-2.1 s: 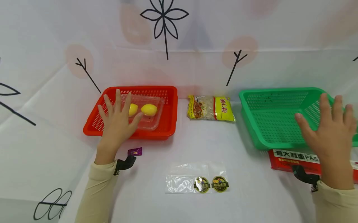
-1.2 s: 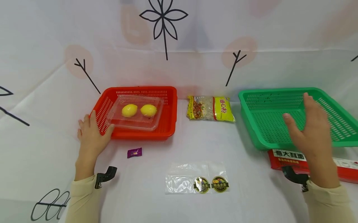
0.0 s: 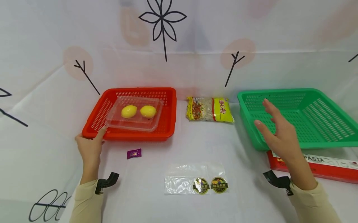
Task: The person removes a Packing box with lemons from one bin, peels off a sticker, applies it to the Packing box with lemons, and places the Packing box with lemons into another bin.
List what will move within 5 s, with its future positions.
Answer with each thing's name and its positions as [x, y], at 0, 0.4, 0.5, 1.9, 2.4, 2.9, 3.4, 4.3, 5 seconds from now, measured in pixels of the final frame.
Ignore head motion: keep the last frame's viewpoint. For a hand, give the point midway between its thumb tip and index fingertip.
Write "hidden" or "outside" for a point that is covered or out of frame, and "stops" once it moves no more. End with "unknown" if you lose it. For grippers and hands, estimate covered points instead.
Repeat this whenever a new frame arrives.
right hand: [266, 112] [262, 111] [260, 110] [225, 109] [213, 107] [202, 101] [190, 97] [176, 96] [164, 96]

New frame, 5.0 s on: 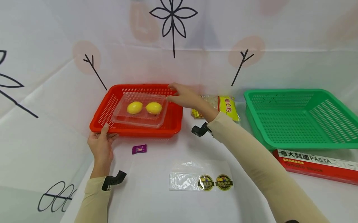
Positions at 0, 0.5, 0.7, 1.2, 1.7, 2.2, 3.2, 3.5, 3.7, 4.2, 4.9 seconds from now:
right hand: [171, 93] [169, 95] [167, 97] [166, 99] [165, 99] [164, 97] [164, 100] [163, 101] [162, 101] [160, 100] [158, 99]

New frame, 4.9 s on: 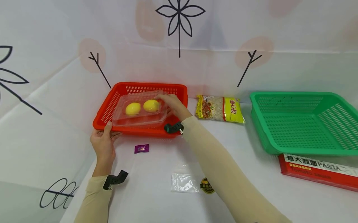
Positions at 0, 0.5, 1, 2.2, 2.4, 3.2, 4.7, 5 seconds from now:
clear plastic box with two lemons: [141, 109] [140, 107] [140, 104] [144, 101] [144, 101] [149, 105] [160, 109] [164, 109]
right hand: [162, 98] [161, 96] [163, 94] [169, 89] [171, 89] [178, 90] [191, 93] [195, 94]

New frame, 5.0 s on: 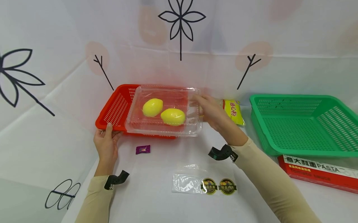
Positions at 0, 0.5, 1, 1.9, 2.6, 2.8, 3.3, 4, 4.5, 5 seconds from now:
clear plastic box with two lemons: [165, 111] [171, 114] [176, 117] [184, 119] [192, 122] [195, 122] [199, 123] [208, 126] [213, 129] [215, 131]
right hand: [196, 96] [200, 99] [205, 103] [214, 107] [222, 108] [225, 110] [228, 110] [236, 113] [239, 115] [243, 119]

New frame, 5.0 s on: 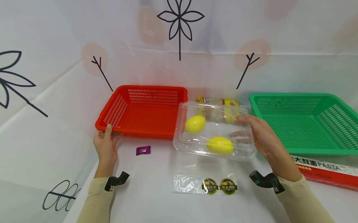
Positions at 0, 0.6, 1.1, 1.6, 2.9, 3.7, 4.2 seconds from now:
clear plastic box with two lemons: [215, 131] [219, 134] [219, 136] [219, 138] [219, 142] stops
right hand: [243, 118] [246, 121] [247, 124] [247, 126] [246, 129] stops

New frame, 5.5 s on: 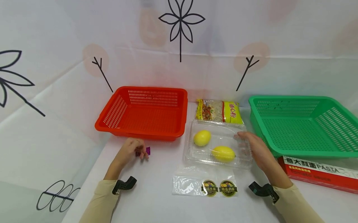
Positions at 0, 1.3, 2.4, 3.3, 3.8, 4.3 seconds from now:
clear plastic sheet with round stickers: [204, 182] [204, 182] [204, 184] [204, 186] [205, 187] [205, 192]
left hand: [147, 147] [190, 161] [190, 176] [190, 181] [189, 183] [189, 185]
right hand: [243, 134] [249, 144] [247, 163] [246, 172] [240, 181] [235, 182]

